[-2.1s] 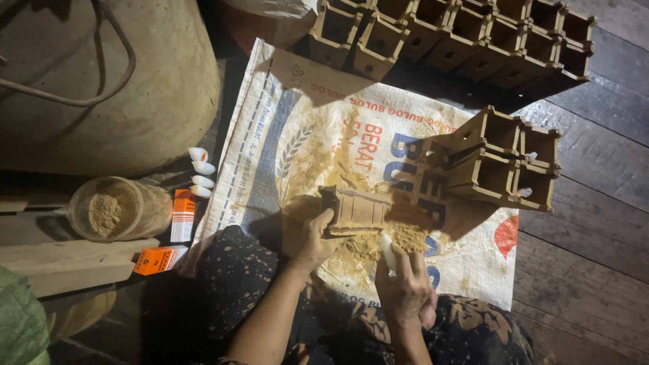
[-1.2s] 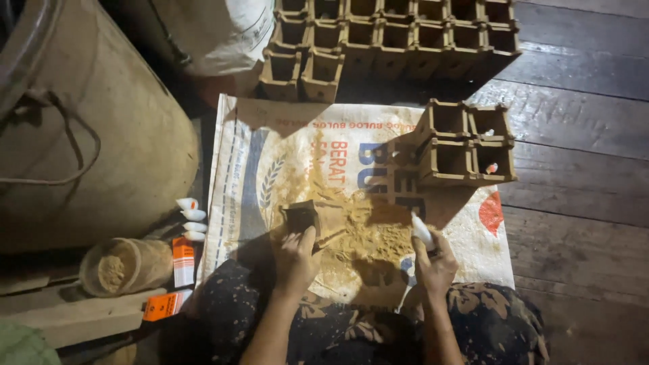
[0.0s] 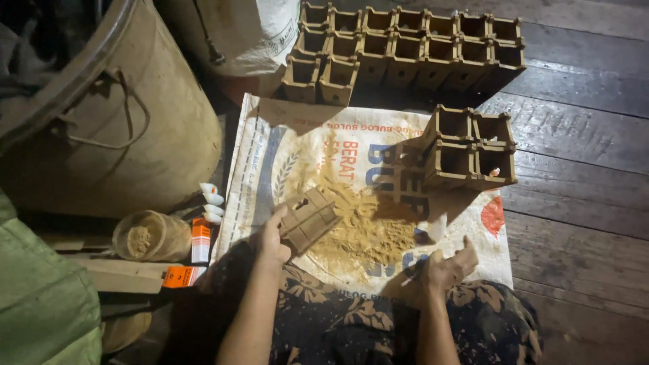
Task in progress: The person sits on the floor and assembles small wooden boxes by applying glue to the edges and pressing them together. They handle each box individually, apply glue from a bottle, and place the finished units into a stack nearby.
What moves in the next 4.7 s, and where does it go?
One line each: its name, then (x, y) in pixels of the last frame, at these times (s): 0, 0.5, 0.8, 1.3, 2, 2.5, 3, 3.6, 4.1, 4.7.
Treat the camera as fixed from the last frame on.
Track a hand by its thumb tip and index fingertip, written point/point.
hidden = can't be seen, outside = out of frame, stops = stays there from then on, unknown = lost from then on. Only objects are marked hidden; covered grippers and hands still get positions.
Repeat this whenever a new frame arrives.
small wooden box: (307, 220) (343, 245) (336, 234) (337, 219) (362, 241) (369, 248) (365, 250) stops
left hand: (291, 208)/(293, 210) (317, 229)/(327, 228) (323, 236)/(321, 234) (354, 246)/(348, 236) (363, 274)/(354, 213) (364, 275)/(360, 218) (358, 277)/(355, 227) (361, 277)/(357, 225) (360, 270)/(351, 221) (360, 276)/(354, 225)
right hand: (439, 255)/(467, 237) (401, 262)/(397, 250) (398, 257)/(403, 249) (390, 259)/(387, 258) (392, 238)/(397, 234) (385, 236)/(390, 231) (385, 237)/(388, 231) (383, 238)/(391, 231) (397, 264)/(383, 242) (397, 244)/(400, 241)

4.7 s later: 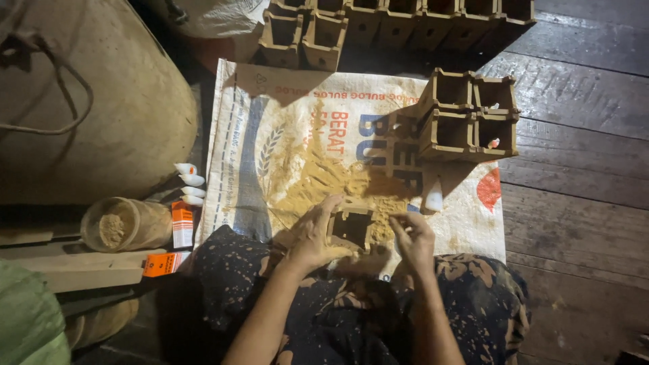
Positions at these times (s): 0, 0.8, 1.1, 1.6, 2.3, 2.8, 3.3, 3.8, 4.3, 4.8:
small wooden box: (350, 227) (355, 230) (355, 231) (355, 228) (356, 229) (358, 228) (357, 224) (356, 222) (337, 210) (335, 203)
left hand: (348, 254)/(340, 202) (349, 258)/(346, 204) (351, 257)/(347, 201) (357, 256)/(346, 198) (362, 238)/(354, 209) (352, 225)/(351, 205) (345, 220)/(350, 203) (347, 220)/(345, 200) (342, 241)/(322, 186) (333, 234)/(314, 181)
right hand: (386, 220)/(390, 217) (379, 221)/(381, 211) (377, 219)/(383, 205) (387, 232)/(383, 228) (360, 220)/(360, 222) (358, 228)/(351, 218) (347, 231)/(341, 226) (358, 228)/(344, 209) (386, 238)/(388, 231) (363, 230)/(366, 222)

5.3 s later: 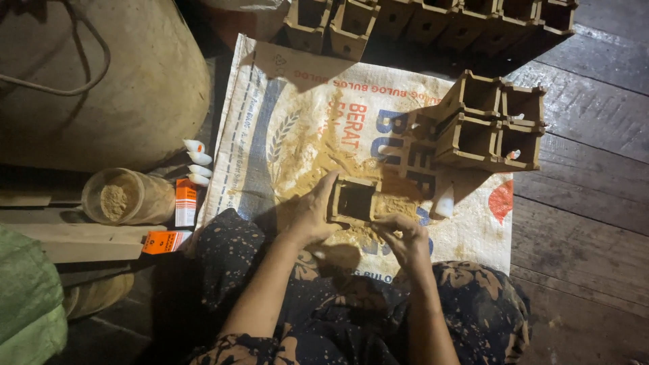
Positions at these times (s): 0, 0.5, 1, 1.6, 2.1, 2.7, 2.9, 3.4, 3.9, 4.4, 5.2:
small wooden box: (353, 201) (359, 202) (360, 204) (364, 201) (370, 202) (371, 202) (371, 204) (361, 204) (358, 215) stops
left hand: (345, 231)/(339, 176) (343, 229)/(346, 172) (343, 234)/(347, 175) (351, 230)/(349, 175) (361, 229)/(360, 176) (359, 231)/(360, 177) (353, 234)/(361, 176) (345, 235)/(344, 178) (343, 238)/(345, 188) (354, 236)/(362, 200) (353, 220)/(357, 195)
right hand: (368, 231)/(369, 225) (376, 224)/(379, 214) (391, 235)/(390, 227) (375, 222)/(374, 222) (355, 223)/(359, 219) (364, 214)/(370, 212) (357, 220)/(369, 215) (386, 225)/(387, 222) (396, 221)/(395, 224) (365, 208)/(369, 210) (364, 222)/(352, 206)

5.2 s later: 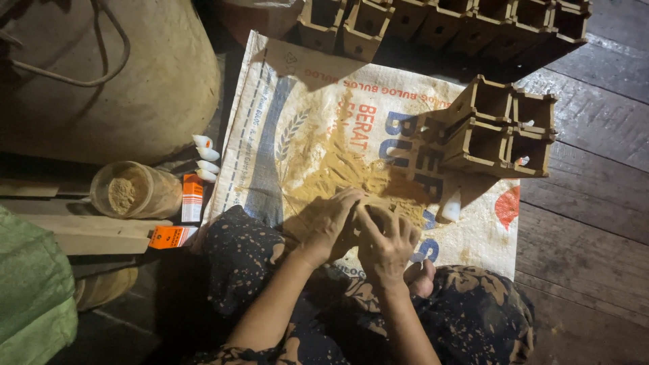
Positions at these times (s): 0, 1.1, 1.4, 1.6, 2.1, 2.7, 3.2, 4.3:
left hand: (359, 221)/(365, 196) (344, 244)/(353, 198) (345, 245)/(355, 197) (345, 245)/(356, 194) (347, 241)/(360, 193) (347, 242)/(353, 193) (344, 237)/(354, 194) (347, 242)/(349, 190)
right hand: (371, 224)/(360, 208) (391, 215)/(394, 214) (390, 209)/(392, 207) (383, 214)/(390, 210) (397, 234)/(392, 209) (408, 228)/(402, 208) (400, 230)/(387, 213) (429, 223)/(442, 218)

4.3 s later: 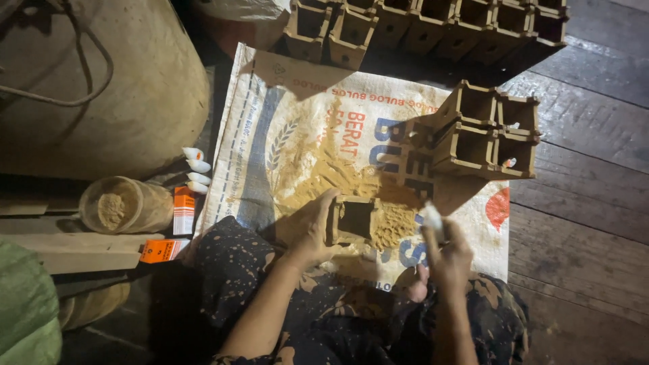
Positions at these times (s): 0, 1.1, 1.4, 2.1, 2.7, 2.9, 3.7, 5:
white glue bottle: (432, 220) (399, 220) (397, 220) (399, 220) (394, 219) (394, 219) (400, 217) (383, 217)
left hand: (338, 249)/(338, 197) (336, 244)/(344, 190) (337, 243)/(343, 190) (343, 243)/(343, 189) (343, 244)/(343, 191) (341, 243)/(343, 190) (341, 245)/(342, 190) (321, 233)/(345, 185)
right hand: (418, 228)/(431, 222) (400, 224)/(404, 215) (398, 222)/(402, 215) (399, 223)/(405, 216) (395, 220)/(400, 216) (395, 219)/(400, 215) (401, 219)/(408, 211) (384, 220)/(394, 210)

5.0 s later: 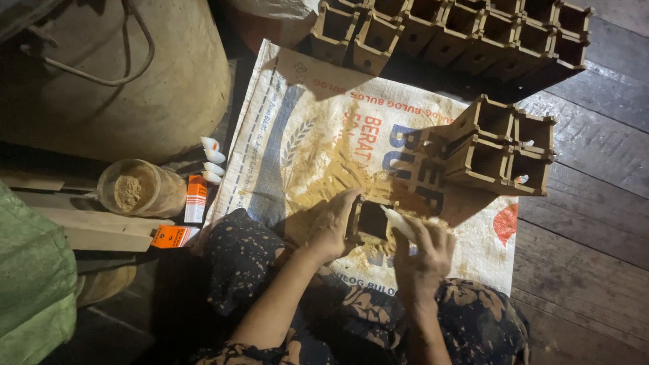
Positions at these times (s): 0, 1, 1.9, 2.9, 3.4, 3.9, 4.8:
small wooden box: (370, 221) (367, 211) (374, 216) (374, 214) (377, 212) (376, 192) (437, 101)
white glue bottle: (399, 223) (405, 251) (389, 249) (383, 248) (387, 244) (455, 251) (441, 242)
left hand: (332, 235)/(361, 189) (345, 239)/(352, 182) (340, 241)/(360, 187) (344, 233)/(363, 186) (340, 240)/(361, 182) (377, 222)/(356, 163) (426, 109)/(414, 77)
right hand: (397, 227)/(409, 218) (404, 249)/(411, 245) (386, 250)/(395, 243) (383, 248)/(391, 241) (388, 249)/(396, 241) (448, 254)/(453, 244) (436, 245)/(438, 241)

